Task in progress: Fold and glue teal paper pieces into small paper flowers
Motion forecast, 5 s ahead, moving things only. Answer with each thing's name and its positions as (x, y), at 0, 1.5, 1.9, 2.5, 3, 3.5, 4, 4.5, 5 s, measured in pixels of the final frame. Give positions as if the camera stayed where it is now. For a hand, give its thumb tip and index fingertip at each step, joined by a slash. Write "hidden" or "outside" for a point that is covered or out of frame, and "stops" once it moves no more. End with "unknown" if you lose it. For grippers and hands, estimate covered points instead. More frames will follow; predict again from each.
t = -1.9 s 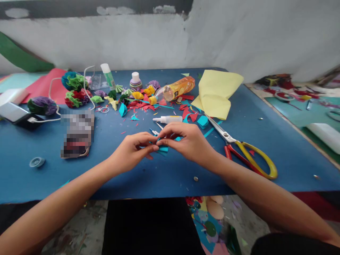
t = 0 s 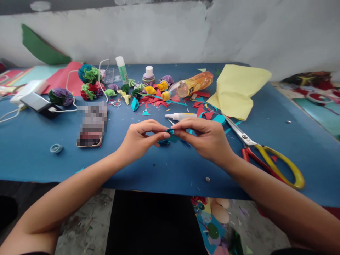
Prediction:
left hand: (173, 135)/(170, 134) (171, 133)/(170, 139) (168, 138)/(169, 142) (167, 140)/(167, 145) (169, 136)/(169, 141) (168, 146)/(168, 152) (167, 142)/(169, 147) (167, 135)/(168, 136) (168, 140)/(169, 142)
right hand: (173, 130)/(169, 129) (173, 136)/(168, 137) (172, 137)/(175, 140) (172, 138)/(173, 140) (175, 136)/(166, 134) (172, 139)/(168, 140) (171, 138)/(167, 135) (173, 132)/(168, 132) (172, 135)/(170, 138)

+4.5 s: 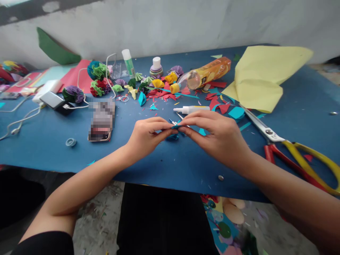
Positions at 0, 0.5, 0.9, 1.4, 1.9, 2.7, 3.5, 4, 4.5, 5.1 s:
teal folded paper flower: (176, 127) (176, 130) (176, 131) (177, 129) (176, 130) (181, 156) (182, 128) (181, 128) (183, 127) (181, 132)
left hand: (176, 130)/(176, 131) (177, 135)/(178, 137) (179, 137)/(182, 139) (179, 133)/(180, 133) (177, 134)/(179, 135) (189, 156)/(175, 155) (182, 141)/(177, 130) (176, 132)/(176, 128) (175, 131)/(184, 127) (175, 130)/(180, 128)
right hand: (182, 127)/(177, 127) (180, 129)/(178, 133) (180, 130)/(181, 133) (183, 127)/(180, 130) (180, 130)/(179, 131) (180, 144)/(172, 146) (188, 123)/(182, 125) (186, 126)/(181, 127) (189, 124)/(182, 126) (189, 126)/(178, 130)

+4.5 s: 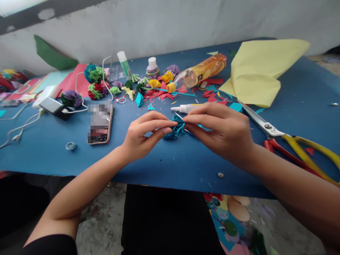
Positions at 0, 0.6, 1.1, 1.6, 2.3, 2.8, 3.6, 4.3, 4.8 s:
teal folded paper flower: (178, 126) (177, 131) (175, 142) (174, 130) (174, 128) (177, 125) (175, 123) (175, 124) (173, 125)
left hand: (171, 130)/(179, 125) (171, 129)/(176, 127) (174, 134)/(174, 131) (173, 129)/(167, 123) (168, 127)/(169, 126) (174, 139)/(176, 120) (170, 125)/(168, 116) (170, 124)/(169, 108) (172, 126)/(168, 119)
right hand: (185, 123)/(178, 124) (185, 125)/(174, 129) (183, 131)/(176, 138) (181, 127)/(178, 129) (178, 127)/(178, 128) (180, 124)/(180, 125) (181, 124)/(180, 124) (181, 124)/(179, 125) (179, 128)/(176, 130)

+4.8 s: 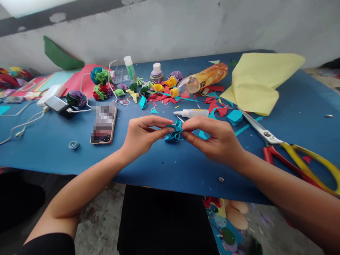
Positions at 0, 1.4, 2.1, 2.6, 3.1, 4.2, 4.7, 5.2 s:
right hand: (182, 132)/(180, 134) (182, 131)/(181, 130) (185, 132)/(179, 132) (183, 134)/(174, 133) (184, 132)/(171, 128) (182, 133)/(173, 131) (181, 134)/(173, 133) (181, 135)/(175, 134)

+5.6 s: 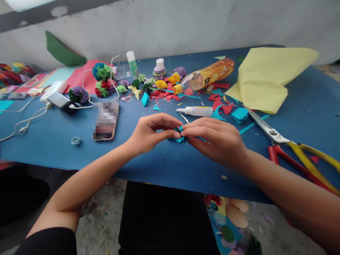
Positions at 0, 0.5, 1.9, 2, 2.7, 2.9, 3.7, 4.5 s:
teal folded paper flower: (181, 132) hidden (181, 125) (189, 113) (193, 124) stops
teal petal-shaped paper piece: (145, 99) (145, 99) (145, 99) (145, 99) (148, 96) (171, 105) (177, 145) (174, 153)
left hand: (182, 135)/(180, 126) (178, 117)/(171, 114) (179, 127)/(177, 124) (170, 115)/(169, 112) (144, 99)/(148, 99) (160, 106)/(167, 103) (177, 148)/(175, 149) (170, 148)/(172, 150)
right hand: (184, 134)/(182, 137) (187, 132)/(180, 137) (185, 121)/(185, 122) (190, 114)/(190, 114) (187, 115)/(188, 113) (188, 116)/(187, 105) (179, 140)/(177, 143) (178, 147)/(175, 148)

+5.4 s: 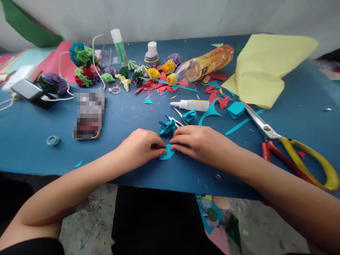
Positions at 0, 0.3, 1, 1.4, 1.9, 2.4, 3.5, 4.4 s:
teal petal-shaped paper piece: (167, 152) (167, 152) (167, 153) (166, 153) (166, 154) (166, 153) (166, 152) (169, 132)
left hand: (163, 149)/(164, 149) (164, 150)/(165, 150) (164, 149)/(166, 148) (163, 150)/(164, 149) (162, 147)/(164, 148) (158, 150)/(163, 151) (163, 144)/(164, 145) (170, 131)/(171, 132)
right hand: (172, 145)/(171, 144) (172, 148)/(175, 148) (172, 149)/(175, 148) (173, 148)/(173, 146) (171, 145)/(169, 146) (176, 147)/(170, 149) (169, 141)/(171, 142) (174, 130)/(170, 130)

